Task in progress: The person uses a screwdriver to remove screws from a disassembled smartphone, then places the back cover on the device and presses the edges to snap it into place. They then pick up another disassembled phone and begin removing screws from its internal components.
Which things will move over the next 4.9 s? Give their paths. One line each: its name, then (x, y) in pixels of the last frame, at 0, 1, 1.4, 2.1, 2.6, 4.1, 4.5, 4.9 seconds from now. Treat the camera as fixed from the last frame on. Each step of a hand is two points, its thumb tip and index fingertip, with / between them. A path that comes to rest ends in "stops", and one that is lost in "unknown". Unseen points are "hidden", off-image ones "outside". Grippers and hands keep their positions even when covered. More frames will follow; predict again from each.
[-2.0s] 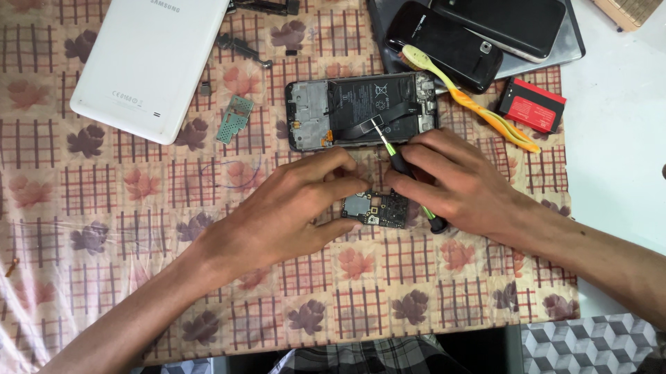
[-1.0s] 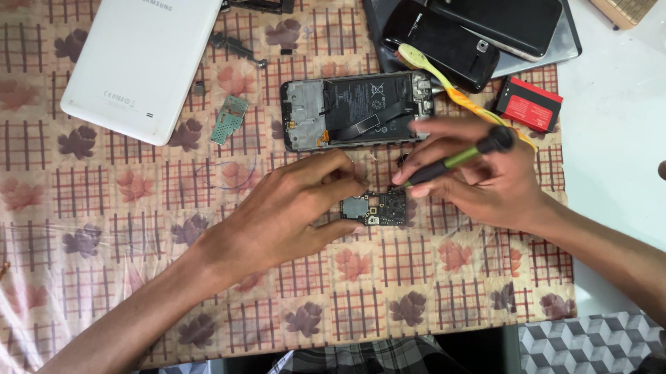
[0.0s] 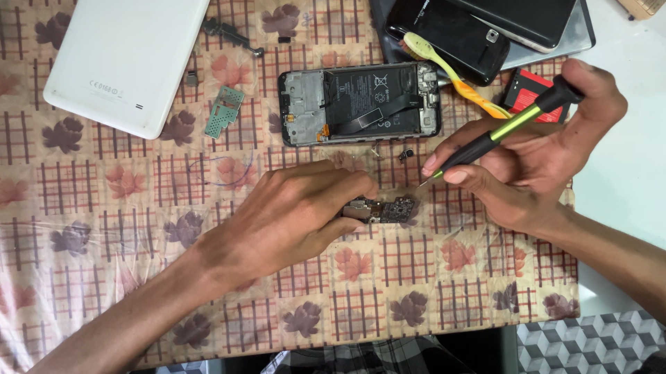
black and green screwdriver: (481, 144) (469, 152) (464, 163) (459, 143) (443, 150) (423, 155) (416, 163) (415, 170)
black phone circuit board: (379, 210) (370, 214) (376, 211) (377, 191) stops
left hand: (351, 220)/(365, 199) (368, 245)/(328, 239) (358, 216)/(352, 220) (362, 210)/(366, 174) (363, 218)/(363, 177) (367, 222)/(366, 181) (369, 220)/(365, 189) (368, 219)/(366, 192)
right hand: (449, 153)/(558, 73) (445, 162)/(533, 76) (441, 176)/(518, 95) (441, 153)/(520, 87) (433, 162)/(497, 107) (403, 169)/(447, 124) (413, 173)/(434, 150) (400, 173)/(433, 153)

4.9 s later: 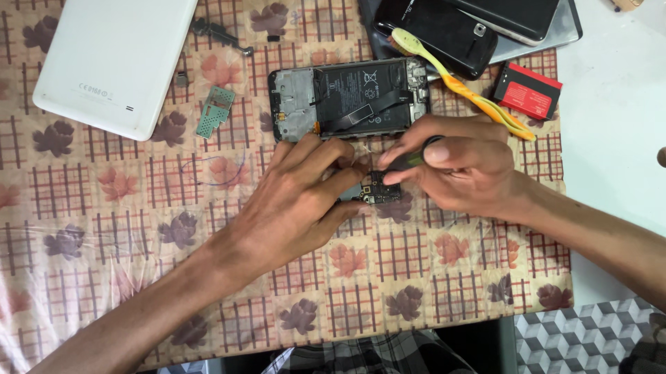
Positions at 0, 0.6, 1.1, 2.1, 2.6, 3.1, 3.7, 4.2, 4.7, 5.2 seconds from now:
black and green screwdriver: (406, 161) (407, 157) (406, 155) (411, 150) (411, 148) (410, 146) (415, 144) (413, 141) (412, 141) (404, 164)
right hand: (393, 165)/(421, 142) (393, 184)/(435, 137) (400, 175)/(425, 135) (401, 173)/(434, 127) (406, 167)/(439, 116) (403, 154)/(442, 114) (407, 164)/(452, 112) (407, 176)/(450, 108) (405, 154)/(445, 104) (396, 198)/(425, 158)

